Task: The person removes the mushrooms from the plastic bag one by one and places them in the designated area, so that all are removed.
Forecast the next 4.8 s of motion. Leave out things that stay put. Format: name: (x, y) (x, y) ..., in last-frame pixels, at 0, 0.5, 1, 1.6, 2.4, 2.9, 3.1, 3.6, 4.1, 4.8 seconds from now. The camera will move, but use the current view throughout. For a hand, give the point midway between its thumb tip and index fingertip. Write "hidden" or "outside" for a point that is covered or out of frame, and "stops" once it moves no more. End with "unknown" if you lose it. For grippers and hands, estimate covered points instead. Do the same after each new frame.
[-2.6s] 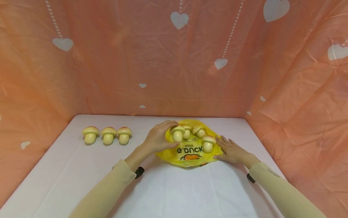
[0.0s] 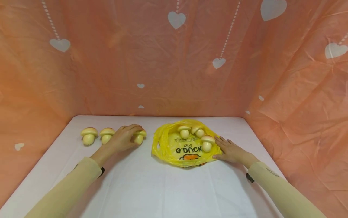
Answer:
left hand: (138, 137) (138, 138) (140, 135) (161, 132) (191, 134) (203, 137) (206, 138) (209, 143) stops

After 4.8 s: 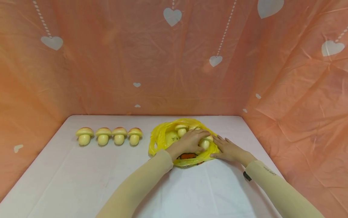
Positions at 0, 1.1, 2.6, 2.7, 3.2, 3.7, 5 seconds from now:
cream toy mushroom with reddish cap: (206, 142) (192, 137) (154, 139) (152, 140) (136, 143) (116, 146) (88, 152)
left hand: (206, 142) (192, 137) (153, 140) (150, 140) (134, 144) (115, 147) (87, 153)

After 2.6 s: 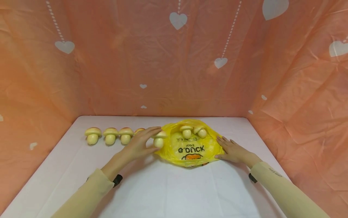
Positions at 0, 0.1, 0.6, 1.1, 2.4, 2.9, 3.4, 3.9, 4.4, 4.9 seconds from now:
cream toy mushroom with reddish cap: (159, 139) (157, 140) (142, 143) (123, 145) (97, 151) stops
left hand: (158, 140) (156, 140) (140, 144) (122, 147) (95, 152) (95, 151) (98, 152) (114, 145) (140, 138) (164, 131)

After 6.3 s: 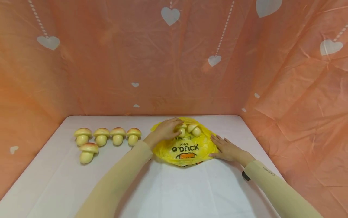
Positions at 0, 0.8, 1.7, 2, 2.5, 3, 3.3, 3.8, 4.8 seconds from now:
cream toy mushroom with reddish cap: (182, 130) (182, 128) (182, 128) (180, 130) (172, 134) (155, 140) (143, 143) (121, 145) (109, 153)
left hand: (181, 128) (182, 127) (182, 128) (180, 129) (171, 135) (154, 143) (141, 145) (119, 147) (109, 154)

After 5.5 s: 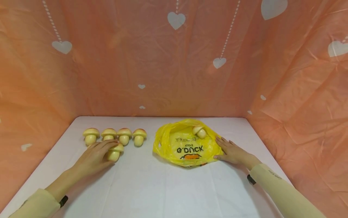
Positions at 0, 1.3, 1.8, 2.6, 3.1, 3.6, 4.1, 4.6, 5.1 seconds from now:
left hand: (114, 154) (146, 135) (168, 130) (192, 128) (197, 128) (199, 129) (200, 132) (203, 134) (203, 133)

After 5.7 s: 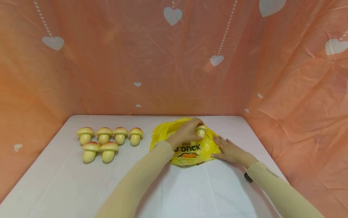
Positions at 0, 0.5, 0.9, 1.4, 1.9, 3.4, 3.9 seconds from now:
cream toy mushroom with reddish cap: (201, 131) (202, 132) (196, 134) (176, 139) (154, 143) (126, 152) (127, 153)
left hand: (201, 131) (202, 132) (196, 134) (176, 141) (154, 145) (126, 150) (127, 152)

